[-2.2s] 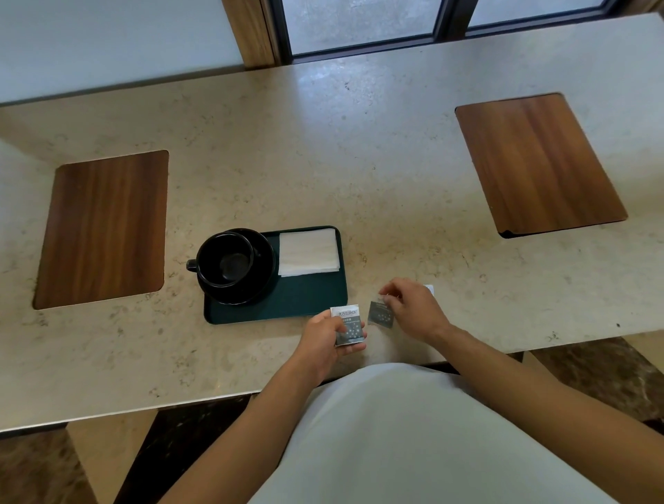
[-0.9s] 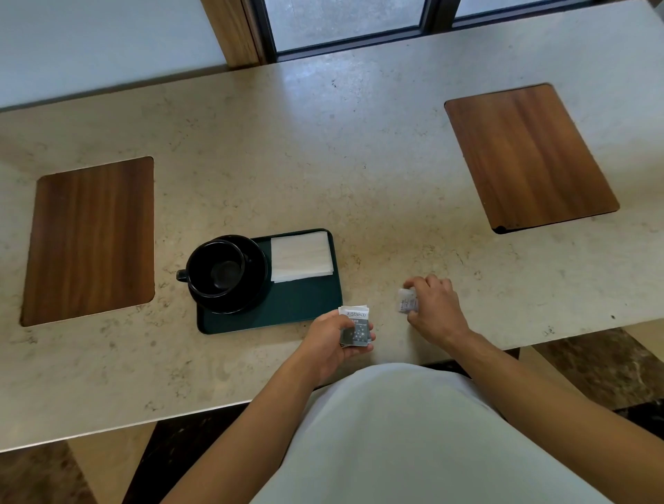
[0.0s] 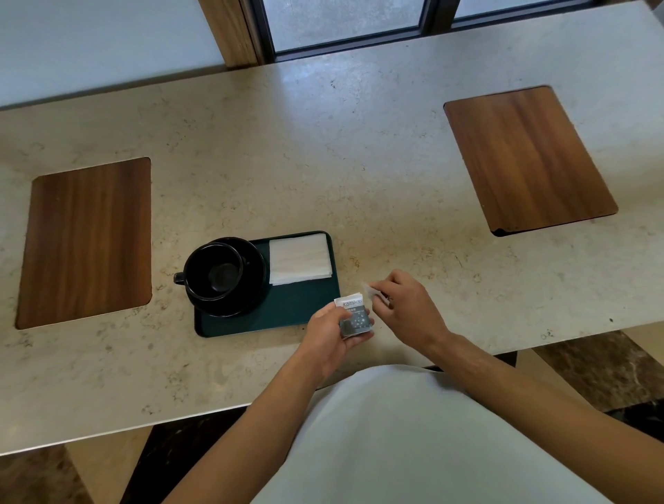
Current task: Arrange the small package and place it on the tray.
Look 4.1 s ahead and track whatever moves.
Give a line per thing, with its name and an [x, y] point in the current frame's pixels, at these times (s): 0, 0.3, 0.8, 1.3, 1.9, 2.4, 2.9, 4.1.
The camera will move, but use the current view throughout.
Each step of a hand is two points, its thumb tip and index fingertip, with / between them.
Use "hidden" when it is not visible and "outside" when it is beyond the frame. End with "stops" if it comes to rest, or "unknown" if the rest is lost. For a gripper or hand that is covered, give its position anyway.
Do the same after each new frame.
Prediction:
stack of small grey-and-white packets: [353, 315] [346, 310] [346, 314] [348, 312] [343, 310] [331, 314] [309, 301] [295, 298]
small grey-and-white packet: [376, 294] [354, 306] hidden hidden hidden hidden hidden hidden
left hand: [349, 316]/[356, 305] [347, 316]/[360, 304] [341, 316]/[350, 302] [339, 316]/[347, 304] [332, 315]/[334, 305] [327, 319]/[328, 307] [307, 304]/[303, 292] [286, 303]/[282, 304]
right hand: [372, 296]/[369, 284] [341, 312]/[344, 301] [355, 306]/[357, 286] [359, 309]/[359, 299] [358, 307]/[358, 298] [343, 311]/[343, 301] [319, 298]/[323, 292] [304, 296]/[318, 311]

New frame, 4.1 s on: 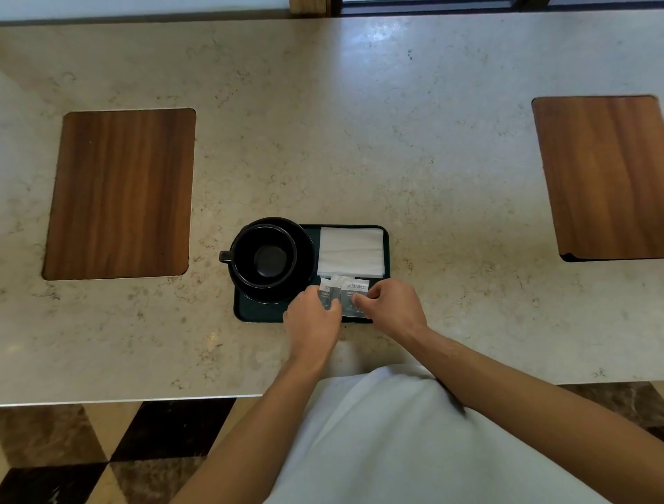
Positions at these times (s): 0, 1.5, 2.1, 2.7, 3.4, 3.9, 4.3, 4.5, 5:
left hand: [335, 300]/[329, 300] [329, 311]/[328, 300] [319, 335]/[322, 312] [320, 332]/[319, 306] [324, 330]/[324, 301] [323, 333]/[324, 300] [328, 334]/[327, 299] [329, 332]/[328, 297] [322, 338]/[322, 303]
right hand: [353, 295]/[366, 313] [351, 308]/[350, 283] [348, 307]/[349, 282] [344, 307]/[346, 282] [347, 307]/[344, 280] [350, 308]/[343, 282] [352, 307]/[346, 288] [352, 304]/[346, 279] [347, 300]/[343, 275]

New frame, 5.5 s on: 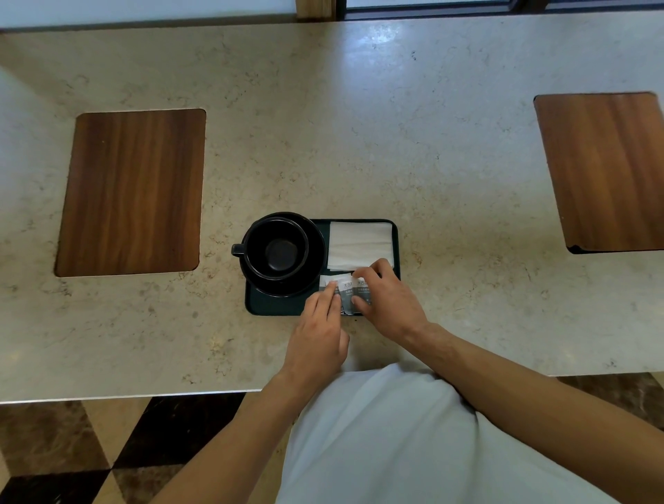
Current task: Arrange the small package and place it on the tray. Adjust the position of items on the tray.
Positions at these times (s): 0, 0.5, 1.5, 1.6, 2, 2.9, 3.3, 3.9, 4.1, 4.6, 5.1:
black saucer: [282, 255] [282, 255] [282, 255] [282, 255] [282, 255] [282, 255] [282, 255] [282, 255] [284, 255] [283, 259] [283, 268]
left hand: [337, 329]/[333, 293] [332, 330]/[331, 301] [329, 338]/[296, 296] [323, 335]/[290, 293] [288, 339]/[261, 295] [272, 340]/[253, 296] [265, 324]/[250, 284] [264, 323]/[268, 287] [265, 323]/[268, 286] [265, 331]/[268, 291] [263, 339]/[266, 300]
right hand: [354, 298]/[356, 274] [360, 302]/[367, 278] [358, 334]/[365, 289] [356, 335]/[363, 288] [327, 331]/[345, 282] [316, 336]/[334, 289] [313, 324]/[329, 281] [308, 291]/[308, 301] [301, 288]/[302, 300] [301, 294]/[299, 304] [299, 303]/[299, 315]

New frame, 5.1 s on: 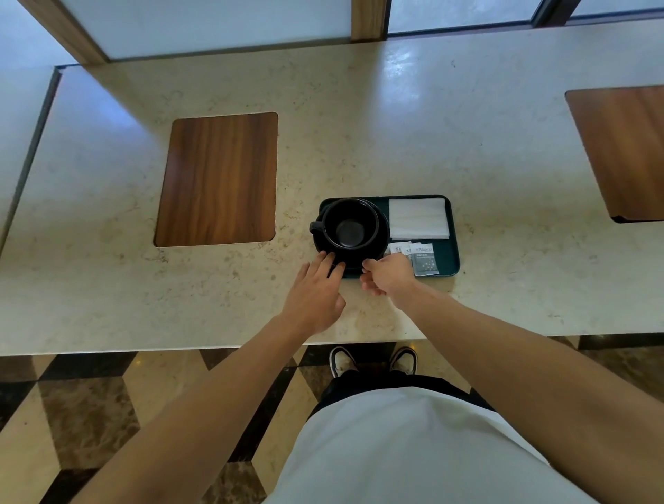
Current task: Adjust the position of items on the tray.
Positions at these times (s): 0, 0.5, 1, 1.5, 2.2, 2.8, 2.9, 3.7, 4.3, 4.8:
left hand: [339, 291]/[340, 259] [333, 266]/[326, 252] [339, 265]/[336, 242] [332, 249]/[337, 230] [338, 216]/[352, 197] [340, 214]/[341, 203] [339, 209]/[336, 207] [396, 221]/[400, 212] [390, 226]/[394, 210] [394, 228]/[398, 208]
right hand: [368, 264]/[366, 275] [387, 204]/[374, 214] [361, 184]/[345, 202] [373, 189]/[359, 205] [384, 222]/[376, 226] [384, 220]/[378, 222] [387, 220]/[379, 221] [442, 229]/[437, 205] [433, 229]/[431, 203] [437, 230]/[438, 203]

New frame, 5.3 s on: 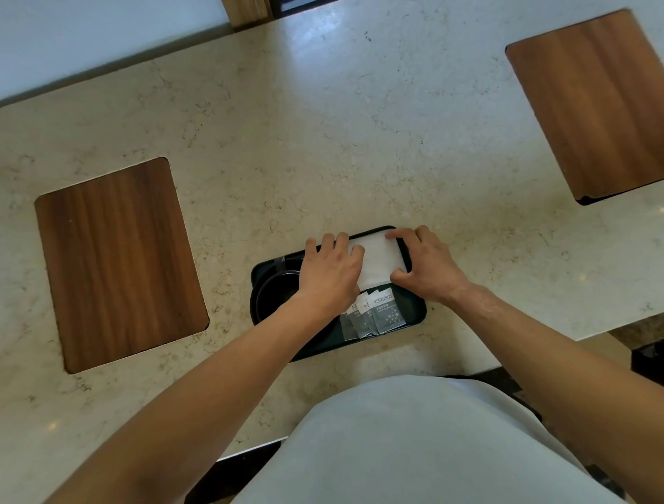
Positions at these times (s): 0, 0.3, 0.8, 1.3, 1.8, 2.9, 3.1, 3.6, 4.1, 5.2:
left hand: [345, 282]/[345, 256] [340, 281]/[341, 258] [344, 284]/[341, 256] [353, 270]/[360, 259] [352, 346]/[363, 327] [376, 359]/[356, 315] [377, 359]/[355, 314] [371, 362]/[359, 317] [383, 360]/[367, 320] [363, 368]/[355, 327]
right hand: [393, 271]/[391, 234] [388, 272]/[384, 235] [391, 272]/[388, 233] [405, 262]/[405, 231] [385, 319]/[377, 299] [382, 324]/[373, 289] [384, 324]/[372, 290] [382, 321]/[372, 286] [380, 320]/[373, 286] [385, 329]/[376, 312]

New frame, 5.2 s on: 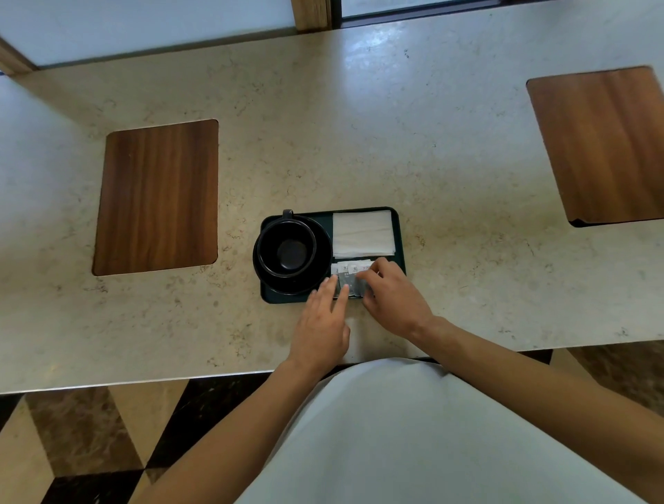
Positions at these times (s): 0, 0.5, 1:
stack of small grey-and-white packets: [352, 279] [357, 277] [374, 275]
left hand: [338, 323]/[340, 286] [357, 315]/[355, 279] [374, 318]/[370, 280]
right hand: [366, 291]/[361, 277] [370, 304]/[366, 279] [385, 302]/[381, 278]

